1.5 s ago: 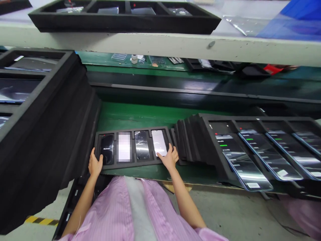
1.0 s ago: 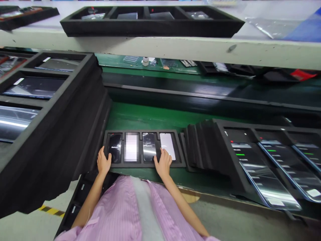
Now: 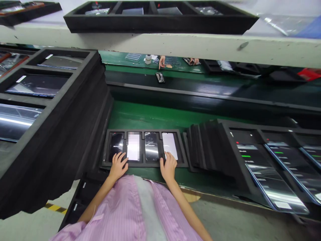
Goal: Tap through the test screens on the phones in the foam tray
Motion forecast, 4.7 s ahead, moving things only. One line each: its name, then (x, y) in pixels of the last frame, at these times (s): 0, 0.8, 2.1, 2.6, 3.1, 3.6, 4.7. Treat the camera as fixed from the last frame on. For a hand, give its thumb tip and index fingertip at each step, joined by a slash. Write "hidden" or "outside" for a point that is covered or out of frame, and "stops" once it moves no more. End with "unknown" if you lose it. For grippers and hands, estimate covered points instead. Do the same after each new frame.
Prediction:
right hand: (162, 159)/(164, 152) (162, 159)/(162, 155) (171, 162)/(168, 156) (171, 162)/(167, 156) (171, 162)/(168, 156) (171, 162)/(168, 157) (172, 154)/(174, 149)

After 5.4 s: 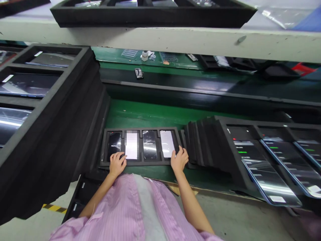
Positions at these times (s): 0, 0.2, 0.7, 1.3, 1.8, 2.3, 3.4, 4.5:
left hand: (123, 159)/(127, 157) (124, 160)/(128, 158) (123, 159)/(127, 155) (127, 159)/(129, 152) (131, 155)/(132, 147) (128, 153)/(130, 147) (124, 155)/(124, 143) (123, 155)/(123, 143)

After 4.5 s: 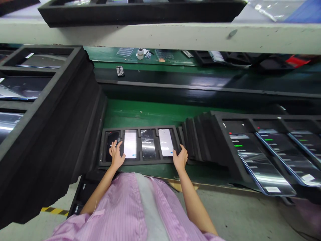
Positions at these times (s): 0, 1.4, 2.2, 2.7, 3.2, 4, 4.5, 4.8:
left hand: (122, 154)/(122, 142) (130, 152)/(125, 143) (131, 154)/(127, 143) (117, 151)/(114, 145) (112, 150)/(109, 144) (126, 156)/(127, 150) (122, 155)/(120, 145) (122, 153)/(120, 145)
right hand: (174, 151)/(180, 145) (173, 152)/(180, 145) (174, 152)/(180, 145) (173, 153)/(178, 146) (168, 152)/(169, 146) (157, 152)/(154, 149) (160, 151)/(158, 148) (171, 157)/(167, 153)

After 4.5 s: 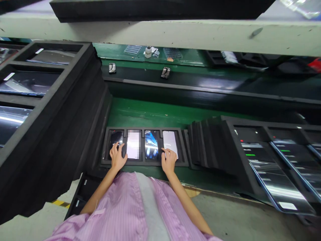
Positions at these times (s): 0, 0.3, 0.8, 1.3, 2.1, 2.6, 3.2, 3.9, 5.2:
left hand: (124, 154)/(123, 144) (124, 152)/(122, 144) (125, 153)/(123, 144) (135, 154)/(136, 146) (127, 150)/(127, 144) (125, 152)/(127, 147) stops
right hand: (163, 153)/(161, 149) (174, 159)/(170, 155) (171, 160)/(168, 156) (173, 157)/(172, 151) (179, 154)/(182, 148) (169, 153)/(167, 148) (168, 152)/(167, 147) (170, 153)/(169, 148) (172, 154)/(171, 149)

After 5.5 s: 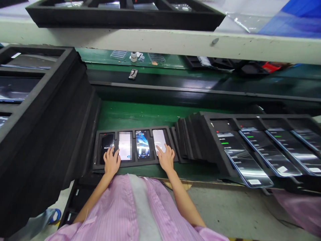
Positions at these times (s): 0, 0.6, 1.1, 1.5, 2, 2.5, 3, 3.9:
left hand: (118, 156)/(118, 150) (124, 162)/(128, 157) (126, 164)/(129, 157) (125, 163)/(129, 156) (124, 162)/(127, 155) (122, 159)/(125, 154) (124, 163)/(129, 158) (124, 162)/(128, 156)
right hand: (159, 152)/(157, 146) (167, 154)/(168, 149) (165, 158)/(165, 153) (167, 158)/(166, 153) (165, 157)/(166, 152) (169, 156)/(167, 152) stops

